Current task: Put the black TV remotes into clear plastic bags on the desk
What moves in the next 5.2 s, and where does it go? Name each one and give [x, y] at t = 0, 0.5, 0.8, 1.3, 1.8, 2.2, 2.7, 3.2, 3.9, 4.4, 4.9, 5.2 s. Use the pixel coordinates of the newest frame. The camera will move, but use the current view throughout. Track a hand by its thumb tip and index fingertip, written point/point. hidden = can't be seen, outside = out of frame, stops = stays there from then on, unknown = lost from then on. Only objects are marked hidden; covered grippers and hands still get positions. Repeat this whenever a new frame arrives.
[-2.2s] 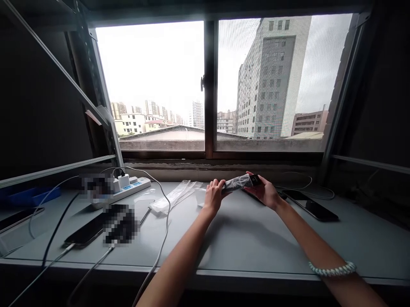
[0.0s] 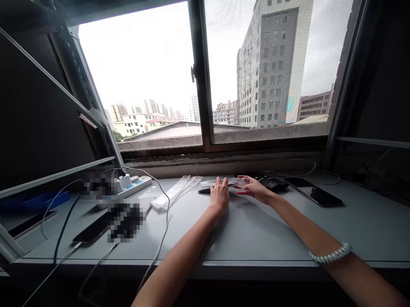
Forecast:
black TV remote: hidden [253, 180] [255, 181] [255, 183] [258, 175] [251, 165] [240, 176] [244, 170] [245, 166] [243, 165] [235, 172] [234, 171]
clear plastic bag: hidden hidden hidden [181, 189] [202, 195] [212, 192] [216, 196] [213, 189] [215, 190] [224, 187] [214, 186] [215, 187]
left hand: [227, 188]/[228, 184] [232, 189]/[225, 182] [224, 185]/[219, 179] [190, 185]/[188, 185] [213, 184]/[217, 170] [218, 190]/[222, 184] [223, 194]/[227, 193] [216, 192]/[223, 182] [221, 192]/[225, 189] [232, 189]/[232, 188] [223, 183]/[227, 184] [223, 187]/[227, 184]
right hand: [241, 188]/[239, 177] [256, 181]/[251, 175] [255, 185]/[256, 181] [256, 191]/[257, 180] [254, 177]/[252, 170] [260, 170]/[255, 165] [252, 179]/[245, 176] [256, 176]/[253, 175] [249, 175]/[262, 178] [240, 178]/[254, 183] stops

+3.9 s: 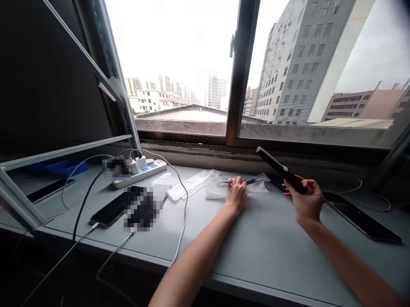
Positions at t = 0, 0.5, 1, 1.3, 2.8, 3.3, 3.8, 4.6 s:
black TV remote: [282, 171] [278, 169] [267, 175] [265, 173] [274, 171] [275, 172] [276, 172] [267, 181]
clear plastic bag: [235, 188] [246, 187] [236, 185] [236, 185] [237, 197] [237, 197] [237, 197] [239, 200]
left hand: [243, 191]/[246, 189] [255, 191]/[255, 190] [247, 183]/[251, 185] [246, 188]/[251, 185] [336, 269]/[341, 234] unknown
right hand: [285, 182]/[301, 188] [274, 183]/[288, 192] [272, 184]/[290, 190] [271, 184]/[286, 189] [274, 185]/[285, 189] unknown

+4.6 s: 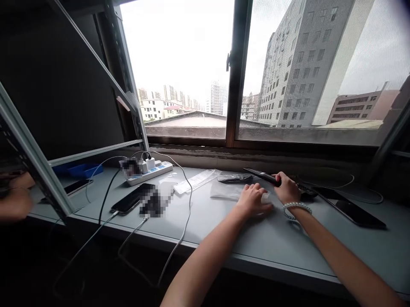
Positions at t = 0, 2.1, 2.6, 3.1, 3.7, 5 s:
black TV remote: [263, 177] [270, 168] [267, 166] [265, 166] [254, 167] [274, 172]
clear plastic bag: [238, 194] [239, 191] [239, 191] [226, 181] [223, 177] [225, 178]
right hand: [273, 183]/[274, 183] [284, 178]/[283, 176] [281, 177]/[277, 173] [270, 169]/[270, 160] [275, 178]/[255, 171] [296, 168]/[290, 167]

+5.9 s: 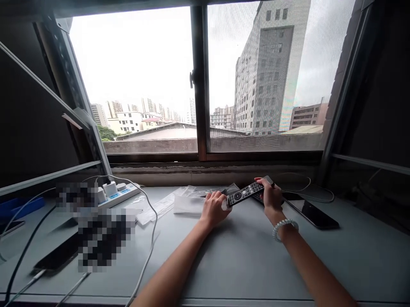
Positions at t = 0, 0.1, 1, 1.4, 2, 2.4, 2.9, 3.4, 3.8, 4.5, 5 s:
black TV remote: [244, 192] [243, 192] [236, 197] [236, 203] [237, 202] [238, 201] [237, 208] [223, 202] [220, 204] [219, 198] [214, 204]
clear plastic bag: [200, 203] [200, 207] [191, 205] [190, 203] [191, 209] [194, 220] [202, 225] [198, 213] [196, 212] [215, 199] [220, 203]
left hand: [228, 207]/[226, 201] [229, 208]/[227, 202] [225, 206]/[221, 202] [224, 207]/[219, 201] [219, 214]/[222, 204] [231, 214]/[225, 204] [243, 216]/[235, 204] [230, 209]/[226, 199] [230, 210]/[228, 193] [220, 207]/[217, 197] [229, 209]/[226, 195]

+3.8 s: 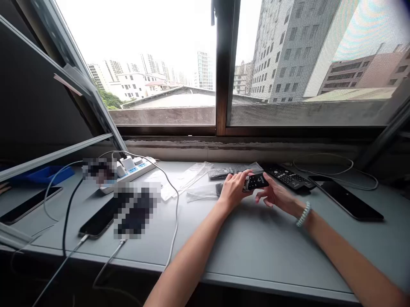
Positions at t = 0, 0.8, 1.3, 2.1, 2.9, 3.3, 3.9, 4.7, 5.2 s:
black TV remote: [243, 184] [242, 178] [236, 184] [233, 186] [235, 181] stops
clear plastic bag: [217, 191] [237, 178] [243, 184] [241, 183] [238, 179] [239, 177] [240, 180] stops
clear plastic bag: hidden hidden hidden [185, 179] [185, 179] [185, 179] [185, 179] [191, 179] [198, 178]
left hand: [253, 190]/[252, 173] [241, 186]/[238, 176] [251, 190]/[249, 174] [262, 197]/[251, 182] [234, 178]/[228, 168] [231, 179]/[230, 173] [205, 172]/[208, 167] [203, 170]/[205, 162] [212, 174]/[210, 166]
right hand: [262, 175]/[248, 177] [266, 176]/[263, 172] [260, 180]/[257, 181] [275, 178]/[270, 170] [258, 185]/[252, 179] [260, 185]/[254, 179] [275, 179]/[269, 173] [287, 182]/[283, 176] [289, 182]/[282, 177]

